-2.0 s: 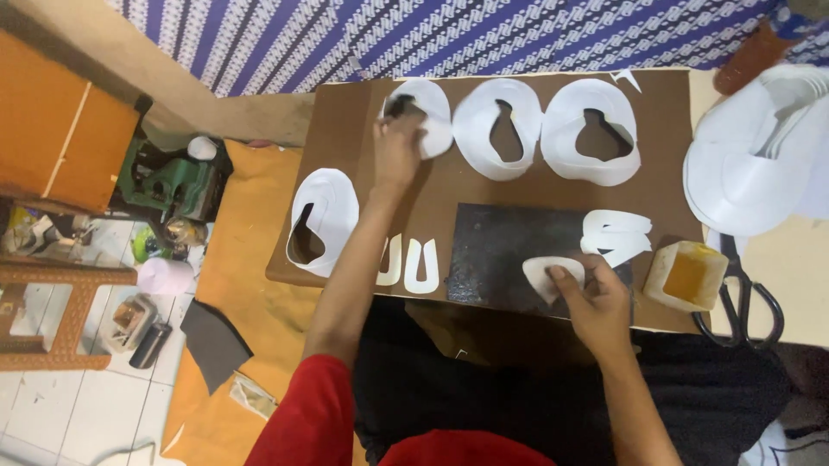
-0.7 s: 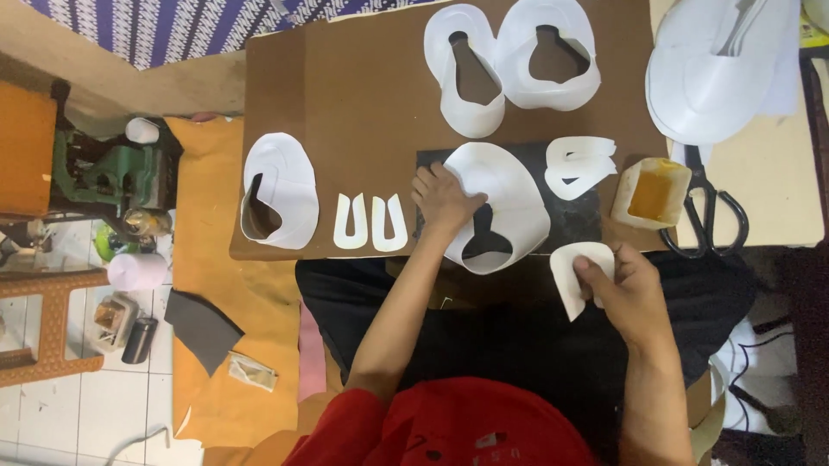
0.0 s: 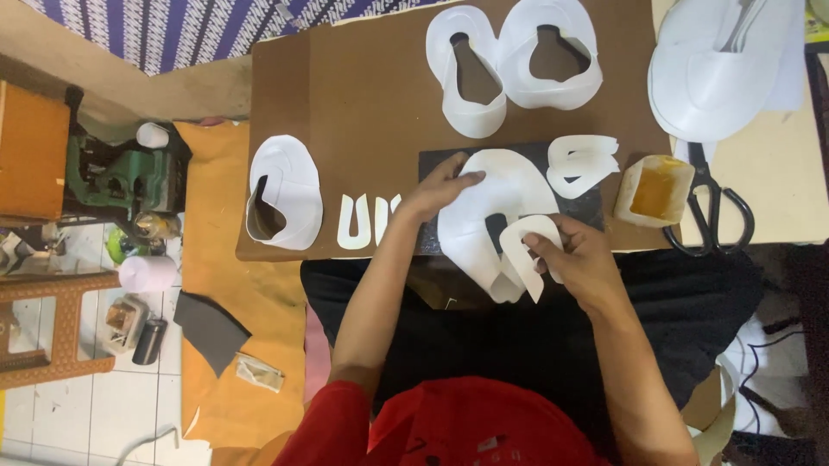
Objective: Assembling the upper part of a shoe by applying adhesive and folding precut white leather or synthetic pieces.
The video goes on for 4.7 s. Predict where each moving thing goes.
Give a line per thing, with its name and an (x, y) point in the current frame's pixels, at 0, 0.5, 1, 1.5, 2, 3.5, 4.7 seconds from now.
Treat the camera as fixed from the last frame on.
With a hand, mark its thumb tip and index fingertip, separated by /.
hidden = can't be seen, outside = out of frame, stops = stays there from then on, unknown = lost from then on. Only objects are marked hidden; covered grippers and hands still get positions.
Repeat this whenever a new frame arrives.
white shoe upper: (492, 214) (496, 224) (505, 203) (505, 206) (503, 208) (499, 224) (494, 236)
white U-shaped leather piece: (527, 247) (519, 258) (509, 275) (510, 277) (509, 275) (550, 267) (525, 276)
left hand: (475, 173)/(471, 171) (493, 211)/(502, 192) (488, 209)/(500, 207) (482, 214)/(493, 215) (480, 221)/(490, 223) (507, 273)/(488, 256) (486, 287)/(479, 219)
right hand: (528, 236)/(528, 229) (526, 245)/(524, 243) (510, 266)/(511, 262) (509, 269)/(515, 265) (512, 261)/(516, 265) (511, 268)/(524, 255) (502, 276)/(518, 267)

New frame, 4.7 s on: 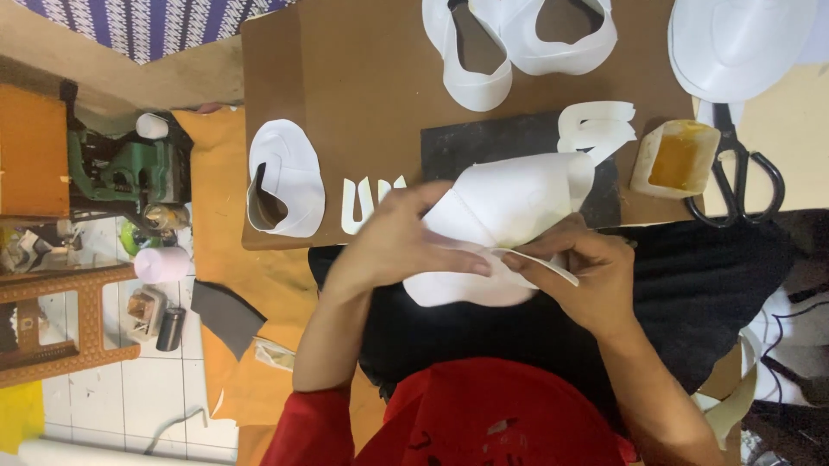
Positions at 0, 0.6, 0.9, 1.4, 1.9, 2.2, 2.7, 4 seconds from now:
white shoe upper: (499, 223) (495, 237) (493, 245) (495, 248) (494, 253) (489, 256) (487, 263) (506, 254)
white U-shaped leather piece: (534, 261) (530, 264) (524, 266) (522, 265) (516, 270) (508, 277) (509, 278) (516, 264)
left hand: (492, 277)/(483, 204) (491, 276)/(472, 244) (489, 287)/(483, 239) (486, 296)/(487, 237) (479, 297)/(495, 235) (476, 299)/(490, 235) (480, 302)/(491, 243) (501, 287)/(505, 243)
right hand: (509, 262)/(525, 253) (529, 268)/(549, 261) (539, 272)/(558, 263) (544, 270)/(563, 267) (538, 272)/(560, 277) (531, 274)/(575, 261) (534, 257)/(539, 251) (506, 252)/(525, 181)

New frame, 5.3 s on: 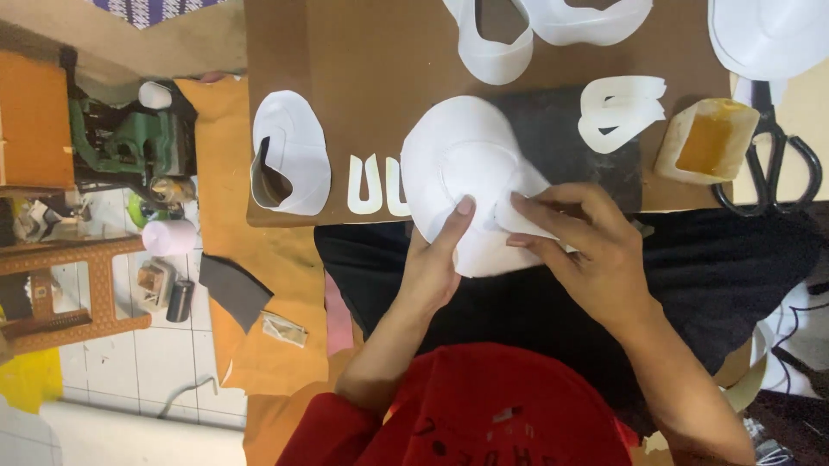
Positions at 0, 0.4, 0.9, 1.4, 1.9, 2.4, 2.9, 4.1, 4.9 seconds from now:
white shoe upper: (471, 185) (474, 191) (470, 186) (493, 201) (485, 195) (484, 181) (481, 176) (454, 161) (479, 205)
white U-shaped leather piece: (505, 220) (506, 238) (516, 242) (516, 221) (512, 228) (516, 226) (512, 217) hidden hidden
left hand: (478, 191)/(456, 171) (480, 209)/(490, 194) (490, 209)/(476, 194) (496, 192)/(489, 178) (498, 197)/(485, 193) (503, 202)/(486, 195) (500, 205)/(469, 163) (478, 165)/(446, 149) (480, 223)/(482, 198)
right hand: (516, 232)/(519, 204) (522, 247)/(511, 226) (551, 262)/(520, 233) (518, 195)/(529, 185) (516, 204)/(520, 195) (517, 207)/(522, 197) (519, 215)/(520, 202) (519, 226)/(524, 196) (510, 245)/(516, 229)

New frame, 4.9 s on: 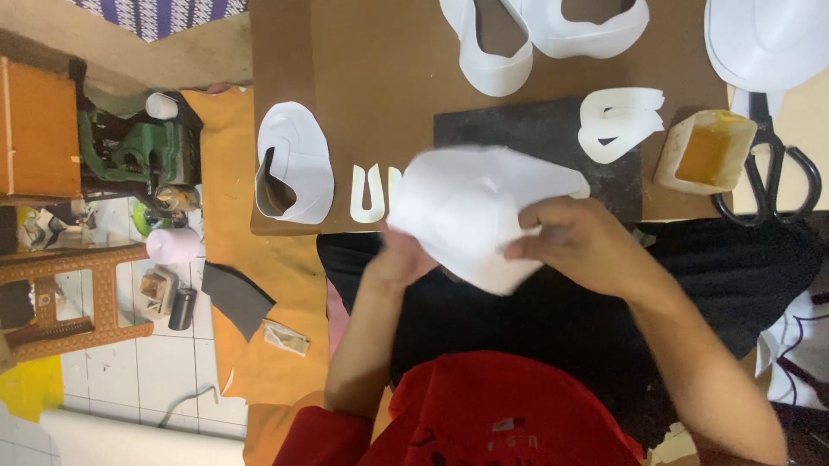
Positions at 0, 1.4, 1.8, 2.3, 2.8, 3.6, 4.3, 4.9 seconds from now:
white shoe upper: (479, 214) (515, 224) (511, 233) (523, 218) (523, 223) (491, 220) (496, 222) (509, 207)
left hand: (480, 231)/(482, 206) (494, 209)/(487, 204) (487, 190)/(481, 207) (518, 216)/(490, 233) (489, 202)/(442, 178) (492, 249)/(493, 197) (499, 250)/(488, 233) (497, 247)/(485, 237)
right hand: (509, 252)/(516, 237) (504, 255)/(517, 208) (502, 253)/(514, 219) (505, 244)/(525, 212) (503, 232)/(529, 194) (508, 235)/(528, 186) (553, 191)/(548, 205) (522, 216)/(585, 160)

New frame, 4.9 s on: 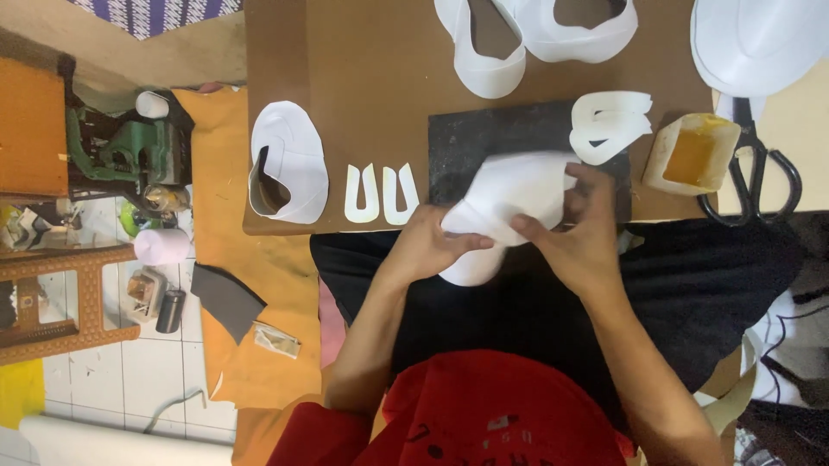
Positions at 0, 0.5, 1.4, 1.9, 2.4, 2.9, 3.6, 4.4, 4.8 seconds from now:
white shoe upper: (503, 207) (503, 224) (506, 208) (504, 221) (494, 220) (320, 191) (293, 169) (284, 162) (284, 162)
white U-shaped leather piece: hidden hidden (494, 251) (500, 257) (493, 240) (304, 201) hidden hidden hidden
white shoe upper: (484, 38) (484, 38) (484, 38) (484, 38) (484, 38) (484, 38) (484, 38) (442, 91) (487, 153)
left hand: (490, 246)/(479, 237) (471, 228)/(491, 208) (497, 238)/(494, 182) (487, 240)/(497, 198) (456, 216)/(473, 194) (259, 204)/(255, 177) (252, 179)/(249, 178) (404, 73)/(446, 83) (456, 148)/(476, 145)
right hand: (516, 215)/(576, 162) (485, 284)/(501, 221) (504, 240)/(511, 202) (510, 232)/(511, 193) (511, 213)/(507, 192) (359, 188)/(351, 157) (310, 159)/(308, 132) (457, 102)/(448, 92) (584, 139)/(532, 138)

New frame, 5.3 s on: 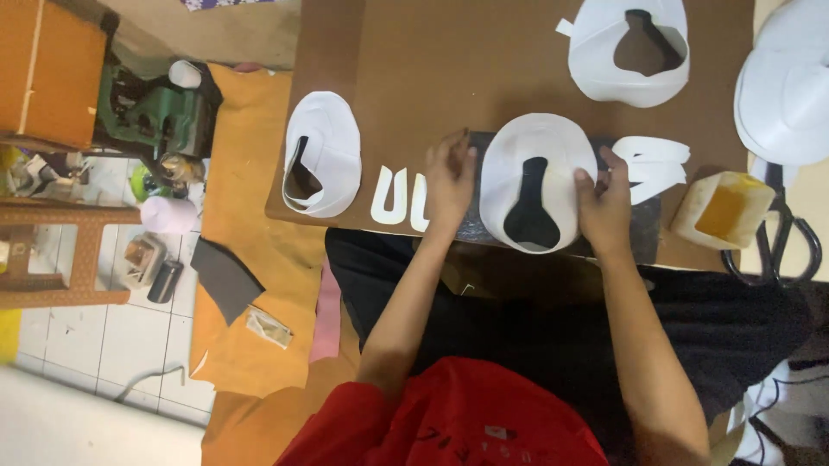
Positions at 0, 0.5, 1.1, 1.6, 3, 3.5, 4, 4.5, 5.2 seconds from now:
white shoe upper: (536, 181) (538, 180) (538, 180) (541, 185) (615, 239) (624, 242) (618, 237) (584, 222) (644, 217)
white U-shaped leather piece: (390, 197) (389, 197) (512, 271) (599, 307) (570, 303) (575, 312) (574, 307) (585, 296) (593, 279)
left hand: (475, 143)/(461, 132) (381, 208)/(361, 200) (509, 258)/(531, 265) (538, 135)/(507, 130) (610, 231)/(580, 250) (605, 248)/(585, 254) (613, 244)/(598, 242) (582, 275)/(575, 224) (591, 285)/(544, 266)
right hand: (584, 169)/(608, 153) (622, 198)/(621, 188) (605, 252)/(530, 240) (594, 293)/(602, 288) (587, 295)/(589, 289) (589, 307)/(593, 305) (589, 298)/(591, 296) (579, 283)/(588, 279) (596, 291)/(600, 282)

